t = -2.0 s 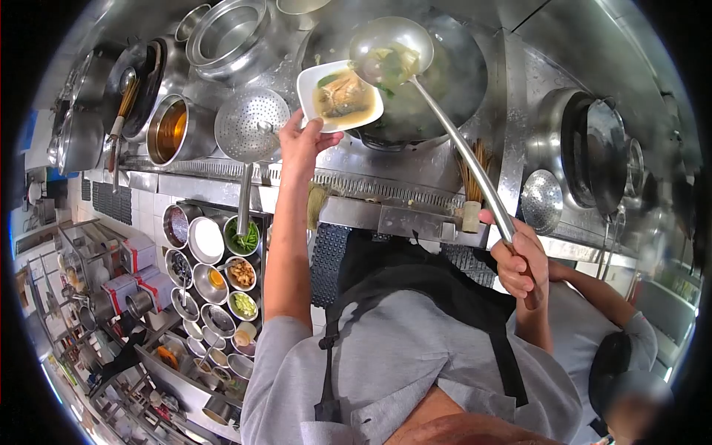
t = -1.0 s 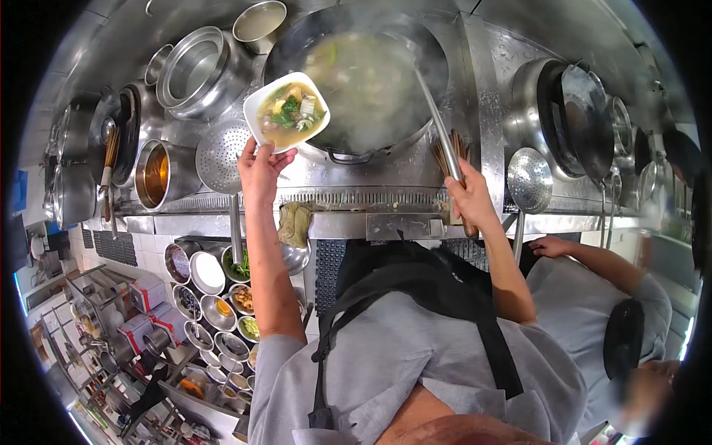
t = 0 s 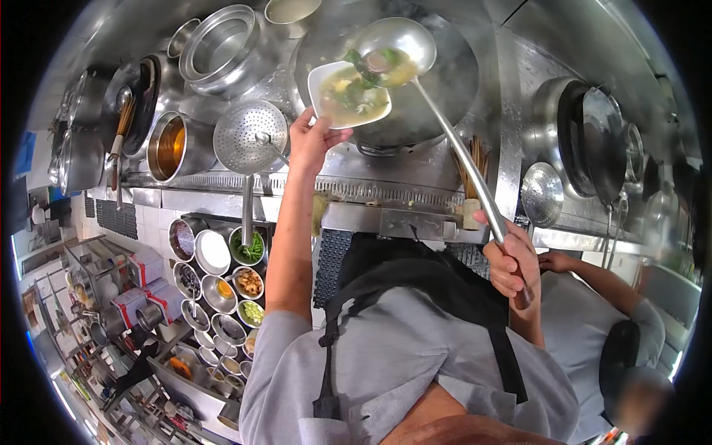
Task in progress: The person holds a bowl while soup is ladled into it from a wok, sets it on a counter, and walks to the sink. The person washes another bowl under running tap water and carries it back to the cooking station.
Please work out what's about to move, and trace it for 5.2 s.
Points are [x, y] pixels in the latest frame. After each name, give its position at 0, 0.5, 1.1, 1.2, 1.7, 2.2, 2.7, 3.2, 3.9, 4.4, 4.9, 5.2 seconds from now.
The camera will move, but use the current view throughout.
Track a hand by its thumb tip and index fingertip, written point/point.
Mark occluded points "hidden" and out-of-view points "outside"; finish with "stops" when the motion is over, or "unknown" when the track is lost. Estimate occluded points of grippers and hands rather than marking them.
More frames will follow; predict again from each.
square white soup bowl: [349, 95] [336, 98] [283, 145] [270, 175] [275, 343] [285, 425] outside outside [267, 441] stops
long steel ladle: [443, 120] [409, 116] [438, 126] [421, 140] [408, 273] hidden hidden hidden hidden hidden hidden hidden
left hand: [328, 116]/[331, 106] [315, 122]/[317, 110] [272, 170]/[273, 153] [263, 199]/[263, 181] [276, 364]/[268, 349] [294, 443]/[289, 430] [372, 421]/[373, 414] [406, 378]/[405, 376] [416, 379]/[417, 373] [463, 430]/[464, 426] [500, 373]/[501, 368] [507, 377]/[509, 373]
right hand: [510, 235]/[479, 214] [466, 241]/[464, 204] [474, 190]/[482, 166] [464, 174]/[468, 153] [256, 316]/[260, 310] [268, 413]/[273, 411] outside [253, 443]/[256, 440] [250, 428]/[246, 430] outside/[394, 444] outside outside

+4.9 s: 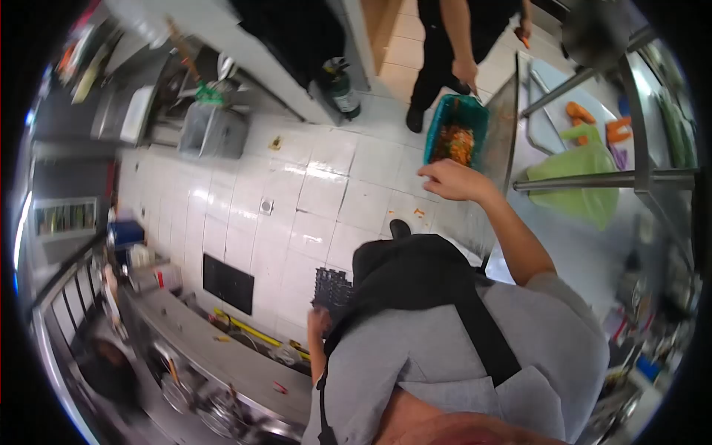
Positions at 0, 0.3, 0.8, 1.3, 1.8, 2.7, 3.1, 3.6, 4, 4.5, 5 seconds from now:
left hand: [327, 306]/[327, 311] [296, 241]/[295, 242] outside outside outside [536, 3]/[535, 5] [651, 74]/[654, 79] [637, 72]/[634, 72] unknown
right hand: [427, 188]/[422, 175] [474, 109]/[480, 100] [447, 94]/[448, 96] [470, 85]/[473, 90] [496, 48]/[498, 55] [534, 86]/[532, 90] [570, 70]/[567, 68] [651, 134]/[648, 135] [661, 157]/[659, 159] [683, 192]/[681, 194] [684, 211]/[681, 213]

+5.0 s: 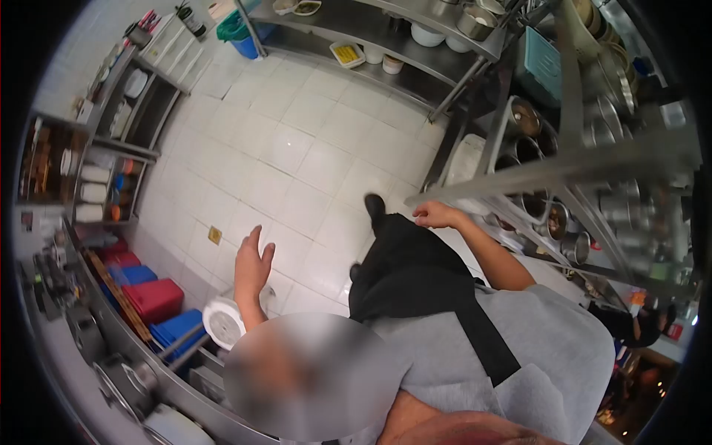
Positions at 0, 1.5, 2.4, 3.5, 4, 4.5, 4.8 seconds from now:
round white bowl: hidden hidden [417, 273] [561, 376] [573, 400] [569, 418] [558, 438]
left hand: [271, 246]/[259, 228] [291, 82]/[291, 85] [408, 246]/[425, 254] [573, 371]/[566, 367] [583, 395]/[579, 394] [578, 416]/[573, 414] [566, 437]/[562, 435]
right hand: [417, 223]/[414, 216] [426, 44]/[430, 43] [420, 326]/[421, 327] [514, 405]/[510, 406] [539, 424]/[535, 425] [556, 427]/[554, 427] [546, 443]/[543, 444]

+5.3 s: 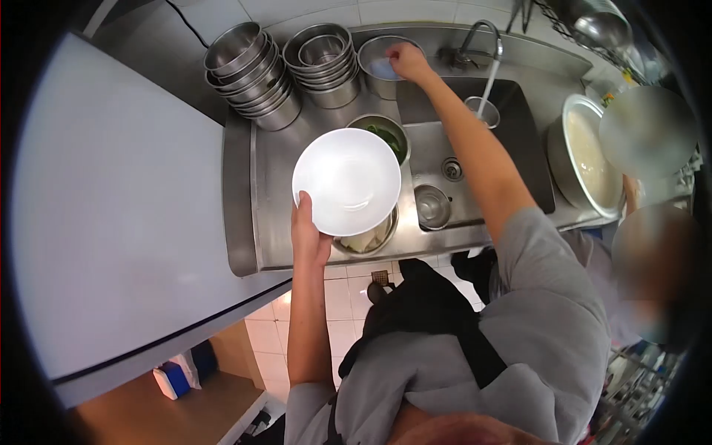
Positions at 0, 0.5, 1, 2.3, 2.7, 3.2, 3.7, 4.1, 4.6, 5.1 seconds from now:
round white bowl: [346, 181] [386, 106] [385, 74] [390, 66] [378, 85] [386, 86] [449, 93] [478, 109] [482, 120] [478, 127]
blue scouring pad: [384, 69] [377, 55] [381, 82] [364, 74] [387, 34] [395, 54] [401, 71] stops
left hand: [301, 192]/[312, 183] [351, 97]/[357, 102] [348, 63]/[354, 64] [355, 58]/[361, 62] [344, 74]/[350, 80] [352, 76]/[357, 80] [432, 76]/[419, 72] [466, 88]/[456, 93] [486, 94]/[477, 100] [468, 109]/[458, 108]
right hand: [389, 57]/[383, 47] [378, 65]/[371, 50] [381, 96]/[372, 80] [358, 87]/[355, 70] [393, 38]/[390, 31] [418, 54]/[418, 51] [483, 111]/[484, 107] [463, 102]/[461, 105] [506, 115]/[498, 117] [464, 115]/[467, 115]

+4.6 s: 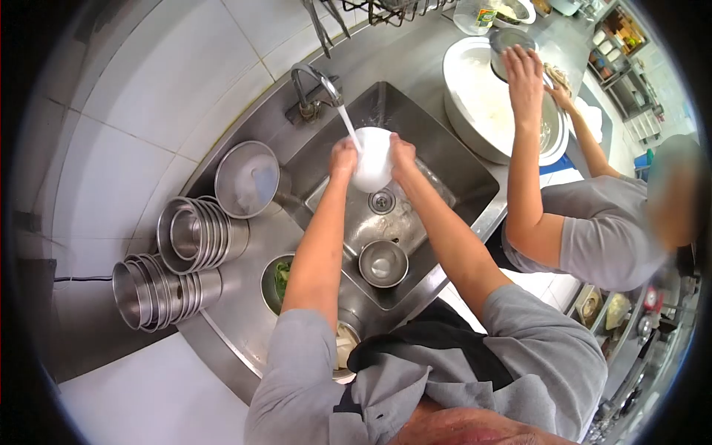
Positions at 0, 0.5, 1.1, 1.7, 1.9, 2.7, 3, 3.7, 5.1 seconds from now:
round white bowl: [372, 159] [373, 163] [364, 163] [377, 165] [364, 173] [374, 175] [375, 176] [390, 158] [364, 187]
left hand: [357, 132]/[353, 139] [351, 160]/[341, 161] [345, 173]/[345, 176] [362, 181]/[366, 176] [350, 183]/[352, 182] [347, 180]/[345, 181] [352, 185]/[353, 184] [375, 171]/[375, 164] [359, 212]/[352, 198]
right hand: [391, 133]/[385, 140] [352, 161]/[356, 155] [396, 153]/[398, 130] [405, 155]/[400, 144] [363, 170]/[360, 160] [350, 190]/[349, 186] [361, 189]/[361, 183] [414, 144]/[403, 127] [319, 90]/[317, 99]

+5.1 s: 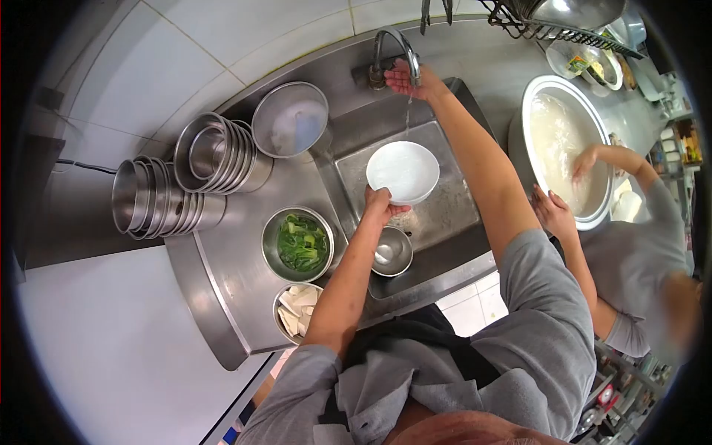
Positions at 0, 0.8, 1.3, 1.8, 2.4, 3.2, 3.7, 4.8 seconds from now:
round white bowl: [403, 172] [412, 163] [410, 185] [437, 221] [447, 314] [513, 426] outside outside
left hand: [389, 194]/[386, 178] [393, 175]/[384, 166] [390, 197]/[396, 164] [406, 221]/[437, 203] [418, 299]/[453, 318] [515, 415]/[524, 426] [474, 439]/outside outside
right hand: [397, 61]/[391, 69] [392, 169]/[392, 165] [409, 80]/[403, 86] [423, 102]/[418, 104] [431, 373]/[434, 370] [460, 434]/[459, 432] [410, 442]/[409, 440] outside

